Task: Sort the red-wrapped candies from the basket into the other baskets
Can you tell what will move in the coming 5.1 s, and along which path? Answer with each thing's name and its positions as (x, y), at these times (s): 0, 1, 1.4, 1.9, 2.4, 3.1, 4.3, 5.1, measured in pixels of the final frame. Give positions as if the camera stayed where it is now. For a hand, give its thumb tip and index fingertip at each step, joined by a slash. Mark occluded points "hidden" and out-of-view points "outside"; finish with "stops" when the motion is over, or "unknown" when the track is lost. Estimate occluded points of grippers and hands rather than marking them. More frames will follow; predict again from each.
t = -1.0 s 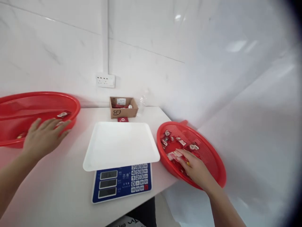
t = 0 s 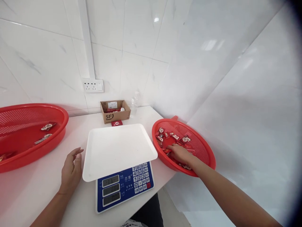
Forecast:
red packet with white printed panel: hidden (168, 135) (117, 147) (111, 163) stops
red packet with black lettering: hidden hidden (121, 137) (133, 141) (136, 140) (136, 136) stops
small red candy with yellow lettering: hidden hidden hidden (118, 143) (118, 143) (118, 143) (115, 145) (116, 150)
small red candy with yellow lettering: hidden hidden (134, 145) (127, 148) (127, 148) (129, 150) hidden (137, 144)
left hand: (80, 154)/(80, 149) (82, 153)/(84, 150) (81, 154)/(83, 151) (82, 154)/(85, 150) (82, 154)/(85, 151) (84, 154)/(87, 151) stops

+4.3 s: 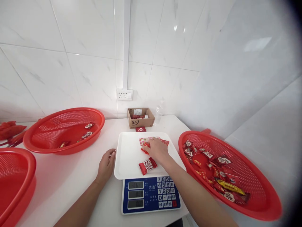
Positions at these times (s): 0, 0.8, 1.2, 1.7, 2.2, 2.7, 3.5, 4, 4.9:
long pink candy packet: (147, 140) (147, 140) (147, 140) (147, 140) (138, 144) stops
red packet with white printed panel: (148, 166) (148, 166) (148, 166) (148, 166) (140, 160) (143, 159) stops
small red candy with yellow lettering: (145, 149) (154, 164) stops
right hand: (143, 145)/(146, 145) (162, 148)/(160, 150) (154, 155)/(154, 143) (139, 158)/(138, 143) (134, 165)/(130, 151) (185, 154)/(180, 146) (202, 182)/(191, 175) (202, 185)/(194, 182) (183, 155)/(181, 155)

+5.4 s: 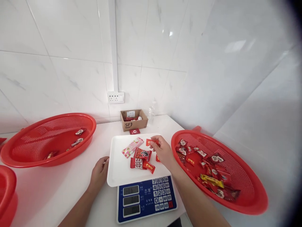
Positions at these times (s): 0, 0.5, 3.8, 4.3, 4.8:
red plastic basket: (50, 139) (50, 139) outside outside outside
red plastic basket: (6, 192) (6, 192) (6, 192) (6, 192) (48, 166)
red candy with white label: (77, 142) (77, 142) hidden outside outside
left hand: (110, 160)/(112, 159) (110, 160)/(112, 158) (8, 175)/(5, 166) outside (42, 163)/(43, 158)
right hand: (152, 141)/(151, 139) (143, 157)/(144, 144) unknown

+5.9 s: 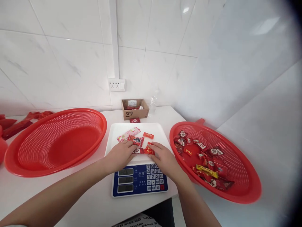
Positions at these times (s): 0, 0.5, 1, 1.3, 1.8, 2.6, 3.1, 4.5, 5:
red packet with white printed panel: (137, 151) (105, 133) hidden hidden hidden hidden hidden hidden (91, 146)
red packet with black lettering: (135, 141) (135, 141) (135, 141) (135, 141) (135, 141) (133, 141) (140, 144) (143, 148) (143, 148)
small red candy with yellow lettering: (148, 151) (148, 151) (146, 152) (143, 155) (101, 139) (100, 154) (70, 148) stops
small red candy with yellow lettering: hidden (150, 146) (149, 147) (146, 149) (148, 147) (103, 147) (102, 150) hidden (76, 150)
left hand: (136, 153)/(138, 149) (103, 134)/(105, 135) (139, 158)/(141, 149) (143, 158)/(142, 155) (105, 138)/(104, 139) (108, 147)/(106, 152) (100, 153)/(103, 151) (96, 143)/(99, 138) (125, 136)/(129, 134)
right hand: (150, 154)/(147, 145) (149, 153)/(147, 145) (149, 150)/(145, 147) (146, 152)/(142, 149) (146, 150)/(146, 152) (136, 151)/(132, 144) (143, 147)/(137, 143) (144, 152)/(141, 146) (144, 152)/(140, 146)

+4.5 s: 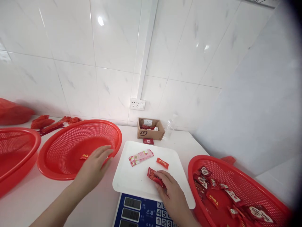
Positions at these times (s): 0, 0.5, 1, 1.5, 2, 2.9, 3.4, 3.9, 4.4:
long pink candy packet: (141, 157) (146, 150) (131, 153) (106, 156) (93, 160) stops
red packet with black lettering: (156, 177) (156, 177) (156, 177) (157, 176) (144, 183) (142, 186) (143, 186) (147, 181) (150, 183)
left hand: (111, 158)/(114, 152) (138, 157)/(143, 155) (130, 156)/(129, 146) (111, 156)/(112, 147) (148, 183)/(142, 185) (140, 188)/(139, 184) (139, 188)/(145, 184) (143, 185)/(140, 183) (145, 216)/(150, 181)
right hand: (157, 182)/(153, 173) (157, 183)/(153, 173) (157, 183)/(153, 173) (158, 179)/(153, 172) (152, 181)/(147, 176) (138, 189)/(143, 194) (138, 189)/(144, 195) (148, 186)/(145, 174) (142, 183)/(144, 188)

